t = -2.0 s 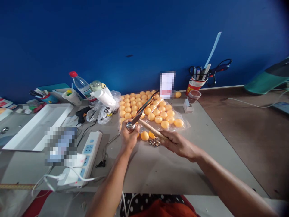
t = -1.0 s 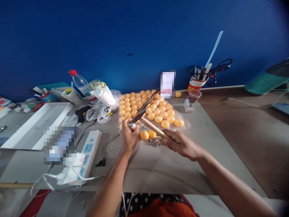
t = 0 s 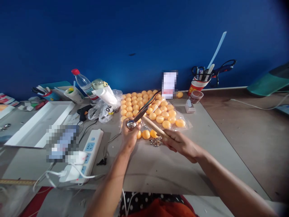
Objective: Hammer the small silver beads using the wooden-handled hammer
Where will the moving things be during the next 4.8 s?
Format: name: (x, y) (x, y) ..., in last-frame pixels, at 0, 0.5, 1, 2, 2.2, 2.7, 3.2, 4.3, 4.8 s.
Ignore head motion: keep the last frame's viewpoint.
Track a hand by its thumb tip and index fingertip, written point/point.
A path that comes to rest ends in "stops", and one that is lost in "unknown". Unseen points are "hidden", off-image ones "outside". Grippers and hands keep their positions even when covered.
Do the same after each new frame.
wooden-handled hammer: (154, 126) (155, 124) (150, 130) (152, 128) (151, 130) (154, 127) (151, 129) (154, 127) (153, 127)
orange ball studded with silver beads: (130, 124) (130, 124) (131, 124) (132, 125) (134, 126) (136, 126) stops

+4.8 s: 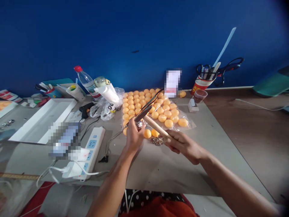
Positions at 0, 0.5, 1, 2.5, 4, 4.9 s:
wooden-handled hammer: (156, 126) (155, 128) (157, 125) (158, 125) (163, 118) (163, 117)
orange ball studded with silver beads: (140, 124) (140, 125) hidden (136, 123) (132, 119) (134, 118)
right hand: (164, 139)/(169, 145) (164, 137)/(170, 144) (165, 137)/(169, 143) (165, 138)/(171, 143) (168, 129)/(173, 136) (168, 128)/(173, 136)

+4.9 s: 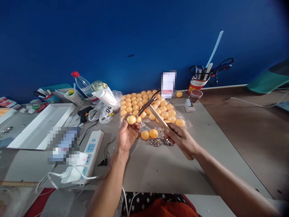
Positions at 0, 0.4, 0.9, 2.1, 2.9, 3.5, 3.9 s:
wooden-handled hammer: (159, 119) (159, 118) (158, 119) (158, 120) (158, 119) (163, 114) (158, 121)
orange ball studded with silver beads: (131, 120) (135, 121) (140, 123) (133, 120) (131, 123) (137, 124) (137, 127)
left hand: (128, 118)/(130, 113) (133, 123)/(131, 117) (139, 126)/(137, 121) (128, 117)/(133, 119) (128, 119)/(132, 117) (139, 124)/(138, 118) (142, 126)/(138, 122)
right hand: (164, 129)/(170, 136) (164, 129)/(170, 136) (164, 130)/(169, 136) (165, 130)/(169, 139) (165, 131)/(168, 135) (172, 124)/(170, 118) (167, 129)/(164, 122)

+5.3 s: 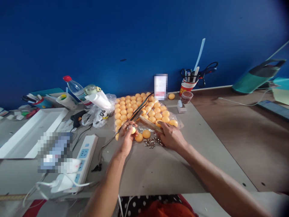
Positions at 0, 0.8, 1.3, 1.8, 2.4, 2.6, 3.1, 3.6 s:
right hand: (160, 132)/(159, 124) (162, 130)/(160, 123) (166, 136)/(167, 140) (164, 136)/(160, 137) unknown

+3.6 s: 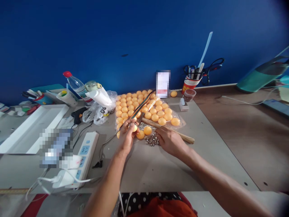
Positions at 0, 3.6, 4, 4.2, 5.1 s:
right hand: (158, 135)/(156, 136) (159, 134)/(155, 135) (157, 130)/(155, 132) (155, 132)/(155, 135) (164, 138)/(162, 143)

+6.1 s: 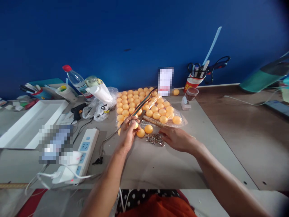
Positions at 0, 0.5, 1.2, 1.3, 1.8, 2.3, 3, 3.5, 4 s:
plain orange ball: (149, 129) (146, 127) (145, 126) (143, 125) stops
right hand: (164, 137)/(162, 138) (152, 146)/(150, 132) (148, 146)/(149, 131) (146, 144)/(147, 130) (147, 134)/(148, 130) (163, 130)/(161, 132) stops

